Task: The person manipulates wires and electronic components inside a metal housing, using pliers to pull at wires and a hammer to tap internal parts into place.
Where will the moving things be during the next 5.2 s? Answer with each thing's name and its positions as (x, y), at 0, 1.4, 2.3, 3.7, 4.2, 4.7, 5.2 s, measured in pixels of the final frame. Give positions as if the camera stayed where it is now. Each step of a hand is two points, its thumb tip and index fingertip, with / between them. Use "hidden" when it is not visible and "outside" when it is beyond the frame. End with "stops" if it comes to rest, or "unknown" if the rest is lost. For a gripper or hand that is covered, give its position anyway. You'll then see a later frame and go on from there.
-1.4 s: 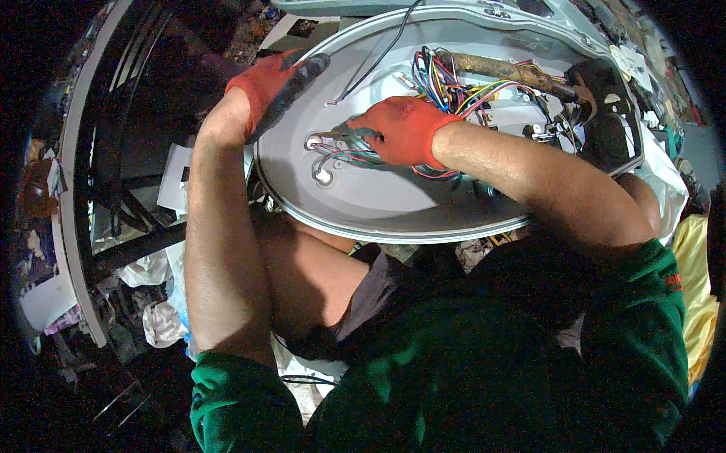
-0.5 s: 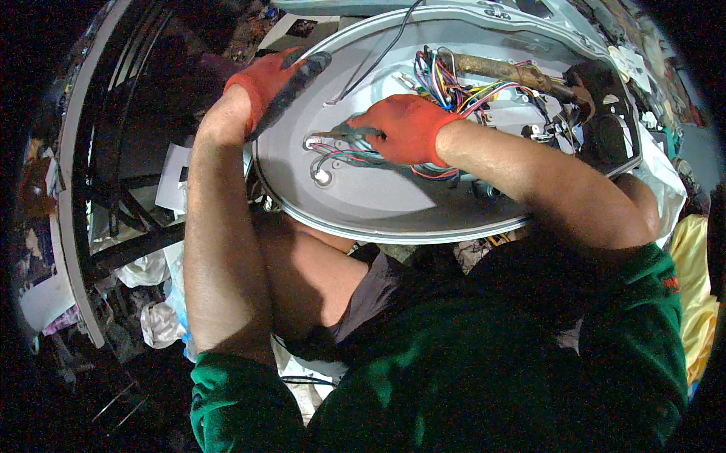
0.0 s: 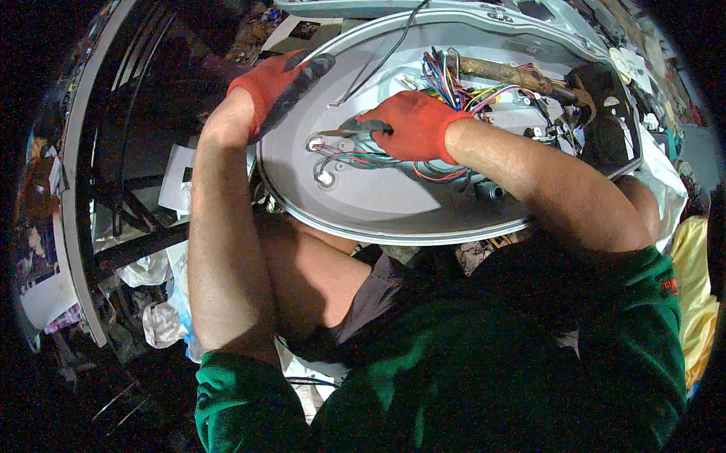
left hand: (305, 64)/(304, 56) (278, 43)/(266, 32) (307, 58)/(290, 35) (317, 120)/(330, 100) (309, 119)/(312, 113) (301, 148)/(309, 127) (309, 145)/(308, 137)

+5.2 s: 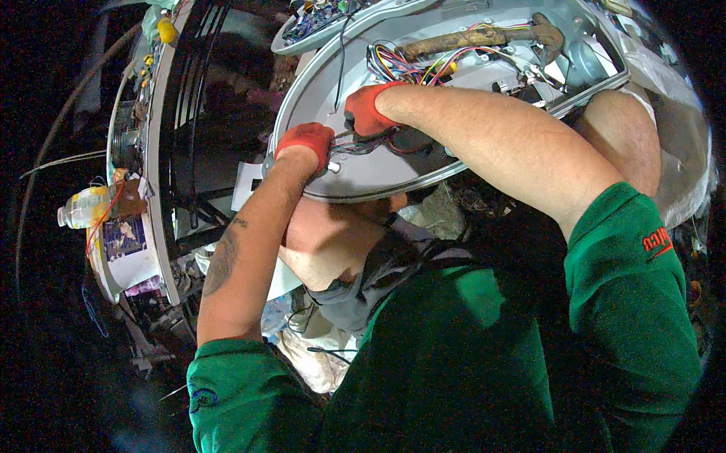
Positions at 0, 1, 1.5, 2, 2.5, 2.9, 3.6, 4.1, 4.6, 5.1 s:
left hand: (322, 147)/(324, 141) (320, 149)/(325, 142) (317, 147)/(324, 138) (322, 149)/(322, 144) (331, 145)/(320, 137) (330, 139)/(314, 134) (325, 149)/(319, 145) (331, 146)/(320, 141) (326, 146)/(319, 140) (338, 151)/(322, 145)

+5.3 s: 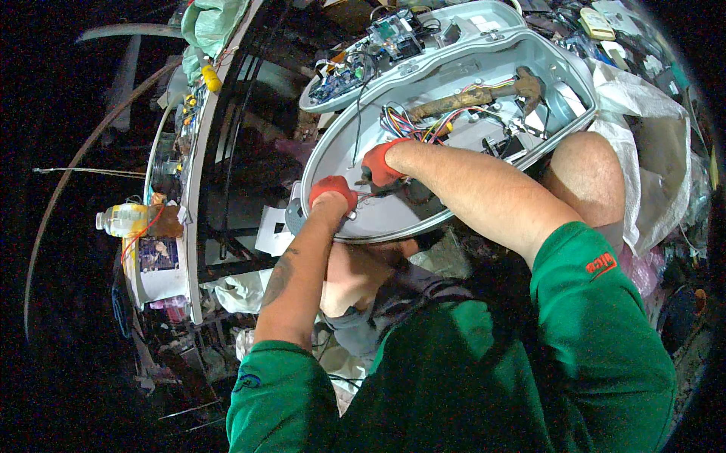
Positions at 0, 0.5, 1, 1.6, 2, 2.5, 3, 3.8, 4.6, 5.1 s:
left hand: (352, 195)/(339, 191) (284, 166)/(277, 151) (316, 163)/(316, 153) (323, 175)/(319, 143) (322, 153)/(321, 145) (323, 169)/(324, 142) (321, 156)/(319, 145) (319, 155)/(320, 146) (312, 153)/(308, 143) (321, 202)/(332, 188)
right hand: (383, 183)/(380, 180) (373, 186)/(365, 181) (368, 186)/(364, 179) (369, 191)/(362, 182) (370, 185)/(364, 180) (368, 189)/(365, 181) (369, 190)/(365, 181) (365, 189)/(359, 182) (363, 187)/(354, 182) (383, 184)/(377, 182)

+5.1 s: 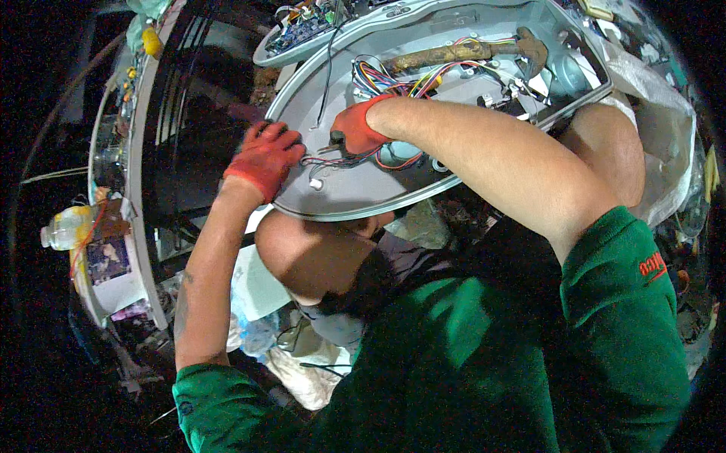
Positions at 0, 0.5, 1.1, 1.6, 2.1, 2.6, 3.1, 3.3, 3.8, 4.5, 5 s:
left hand: (283, 170)/(296, 152) (288, 165)/(302, 155) (290, 163)/(307, 155) (303, 165)/(298, 155) (306, 165)/(301, 157) (305, 167)/(299, 158) (305, 165)/(299, 157) (303, 172)/(293, 162) (309, 163)/(301, 155) (308, 160)/(300, 152) (303, 165)/(299, 159)

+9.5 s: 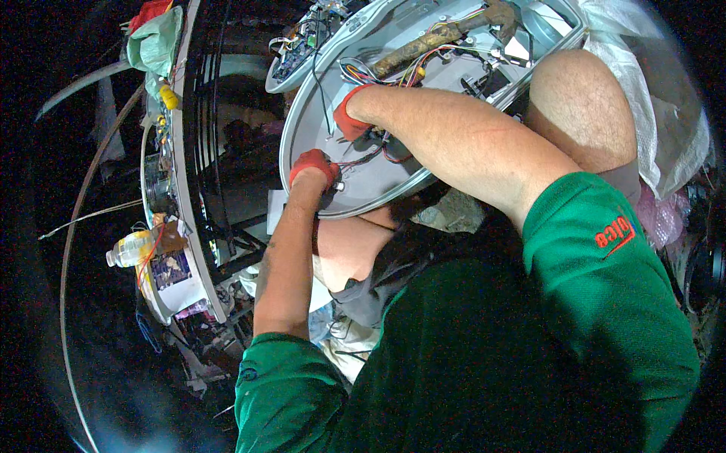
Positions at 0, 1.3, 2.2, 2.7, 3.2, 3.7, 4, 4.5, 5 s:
long-nose pliers: (347, 138) (345, 153) (341, 145) (339, 143) (335, 153) (389, 143) (372, 165) (382, 163) (340, 151)
left hand: (334, 167)/(318, 162) (298, 127)/(293, 115) (290, 121)/(292, 116) (295, 120)/(295, 114) (294, 121)/(297, 111) (303, 119)/(303, 123) (304, 120)/(298, 117) (307, 126)/(303, 114) (311, 124)/(302, 112)
right hand: (360, 133)/(358, 131) (353, 155)/(349, 149) (346, 144)/(337, 132) (344, 147)/(331, 138) (338, 161)/(330, 144) (346, 152)/(348, 150) (333, 164)/(339, 167) (340, 168)/(343, 166) (334, 153)/(339, 146)

